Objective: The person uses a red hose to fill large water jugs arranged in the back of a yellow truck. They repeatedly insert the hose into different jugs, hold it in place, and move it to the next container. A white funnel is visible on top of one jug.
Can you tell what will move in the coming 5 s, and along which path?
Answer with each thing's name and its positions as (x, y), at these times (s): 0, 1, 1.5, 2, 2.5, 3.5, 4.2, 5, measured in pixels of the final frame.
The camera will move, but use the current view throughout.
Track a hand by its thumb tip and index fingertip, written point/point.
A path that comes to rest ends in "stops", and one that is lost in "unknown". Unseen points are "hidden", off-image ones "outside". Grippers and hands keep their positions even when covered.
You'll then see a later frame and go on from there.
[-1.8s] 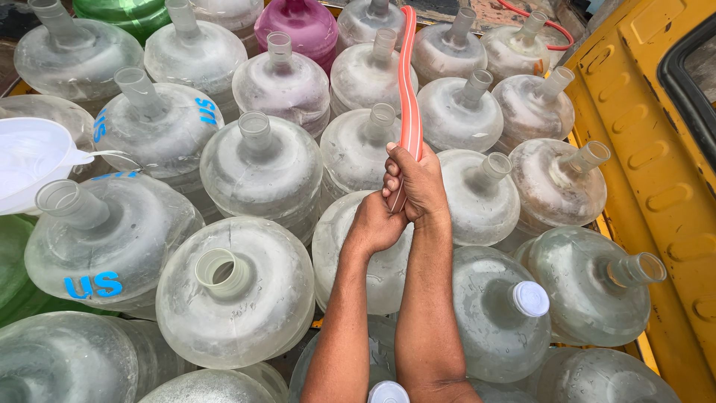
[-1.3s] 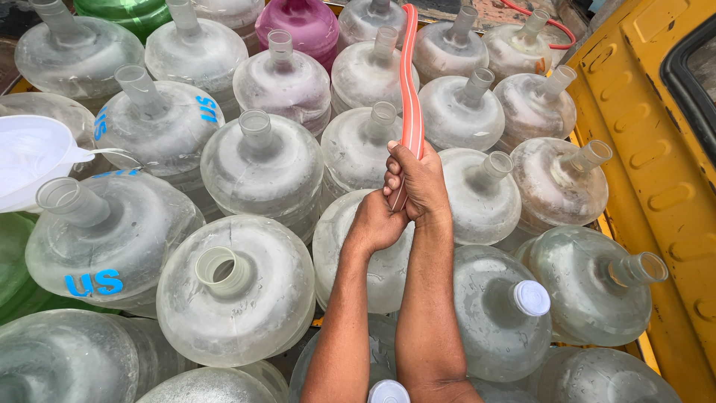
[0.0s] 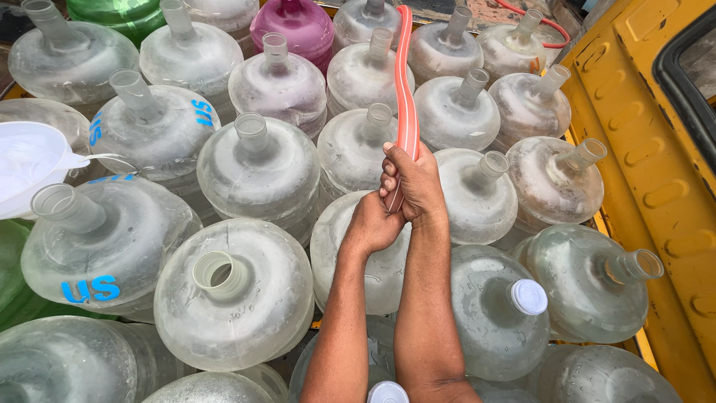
red hose with white stripes: (407, 112) (443, 120) (427, 120) (410, 137) (410, 148) (403, 183) (429, 135) (413, 134)
left hand: (407, 213)/(399, 213) (430, 201)/(414, 199) (417, 201)/(407, 196) (411, 215)/(402, 217) (412, 220)/(402, 220) (411, 224)/(403, 222) (429, 223)/(418, 212) (412, 224)/(404, 222)
right hand: (386, 144)/(393, 145) (414, 146)/(419, 149) (399, 146)/(403, 147) (387, 163)/(397, 161) (389, 163)/(395, 164) (401, 160)/(399, 164) (416, 141)/(416, 154) (437, 136)/(400, 163)

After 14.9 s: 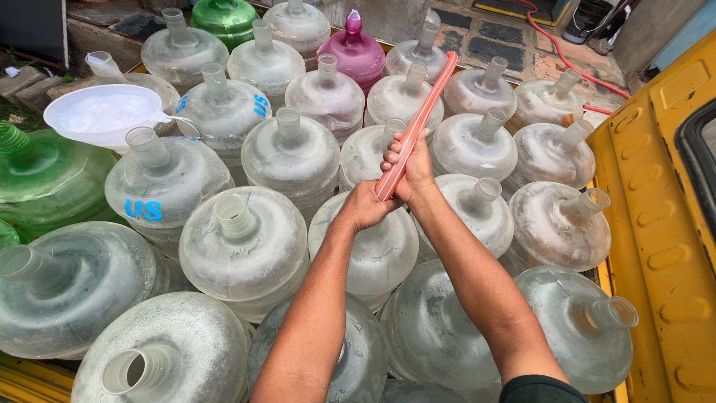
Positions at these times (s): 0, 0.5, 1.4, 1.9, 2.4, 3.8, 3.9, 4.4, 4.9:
right hand: (433, 127)/(399, 136) (425, 123)/(391, 135) (425, 126)/(390, 143) (415, 125)/(390, 142) (424, 122)/(396, 136) (418, 122)/(393, 138) stops

